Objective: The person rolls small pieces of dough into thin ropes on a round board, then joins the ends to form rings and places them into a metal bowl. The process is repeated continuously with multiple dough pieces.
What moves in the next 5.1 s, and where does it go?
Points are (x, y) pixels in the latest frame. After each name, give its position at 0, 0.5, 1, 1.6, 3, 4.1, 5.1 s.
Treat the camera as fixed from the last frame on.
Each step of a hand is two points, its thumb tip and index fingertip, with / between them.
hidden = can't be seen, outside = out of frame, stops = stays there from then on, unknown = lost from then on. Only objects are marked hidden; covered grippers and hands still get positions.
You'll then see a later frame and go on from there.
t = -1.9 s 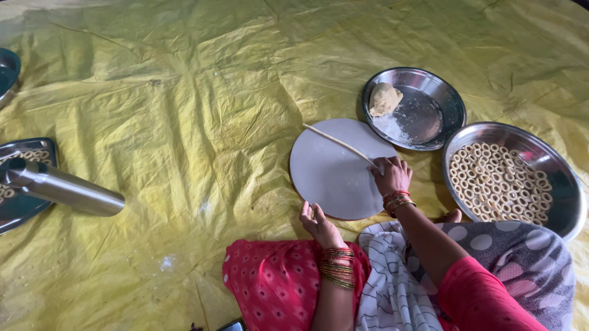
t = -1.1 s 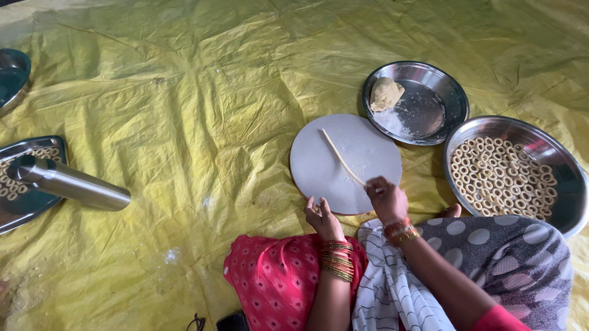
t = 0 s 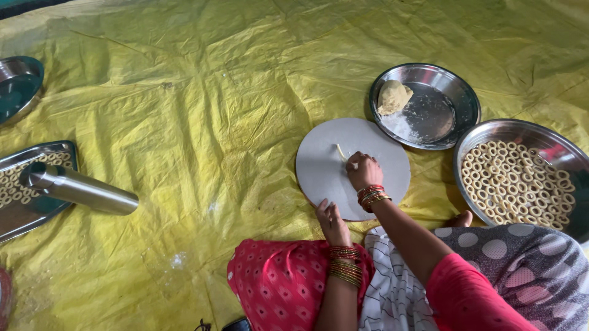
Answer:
thin dough rope: (345, 158) (377, 196) (369, 192) (356, 194) (364, 190) stops
left hand: (333, 205)/(325, 201) (343, 199)/(348, 193) (362, 215)/(359, 199) (348, 205)/(342, 192) (346, 203)/(346, 187) (344, 207)/(338, 186) (356, 210)/(338, 194)
right hand: (350, 166)/(351, 162) (386, 190)/(376, 189) (378, 196)/(369, 179) (356, 208)/(350, 195) (354, 209)/(350, 201) (364, 198)/(354, 194) (366, 195)/(357, 186)

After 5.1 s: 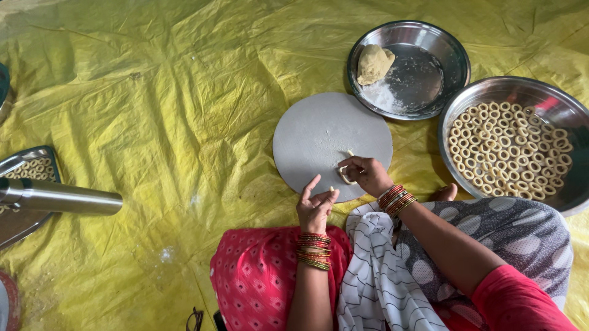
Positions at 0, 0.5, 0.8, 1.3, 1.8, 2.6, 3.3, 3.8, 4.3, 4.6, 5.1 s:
thin dough rope: (344, 173) (363, 168) stops
small dough ring: hidden (338, 192) (340, 192) (341, 191) (463, 116) (557, 121) hidden hidden hidden hidden hidden
left hand: (337, 192)/(319, 175) (325, 184)/(324, 175) (330, 184)/(328, 175) (332, 184)/(328, 176) (331, 188)/(332, 182) (326, 180)/(325, 179) (324, 182)/(323, 180) stops
right hand: (350, 173)/(340, 165) (342, 177)/(333, 183) (345, 186)/(337, 184) (347, 187)/(339, 182) (472, 121)/(471, 114) (570, 116)/(562, 117) (550, 126)/(547, 122) (540, 129)/(543, 123) (545, 125)/(546, 122) (556, 120)/(549, 122) (570, 113)/(565, 114)

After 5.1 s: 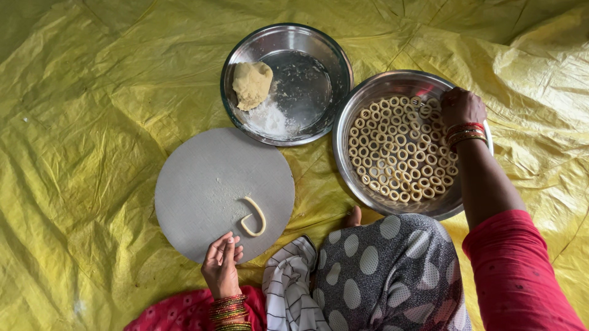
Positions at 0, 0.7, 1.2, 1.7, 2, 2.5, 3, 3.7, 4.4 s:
thin dough rope: (263, 223) (263, 223) (263, 223) (263, 223) (263, 223) (263, 223) (245, 237) (218, 258) (222, 271)
left hand: (230, 239)/(230, 234) (232, 239)/(231, 233) (230, 239)/(229, 233) (229, 239)/(229, 233) (228, 238)/(229, 232) (230, 243)/(223, 236) (227, 240)/(220, 231) (209, 253)/(209, 240) (236, 257)/(225, 237)
right hand: (448, 97)/(445, 98) (426, 118)/(426, 111) (430, 121)/(429, 121) (425, 117)/(425, 111) (440, 108)/(435, 101) (371, 103)/(363, 87) (250, 215)/(238, 204) (242, 229)/(241, 219) (241, 250)/(230, 244)

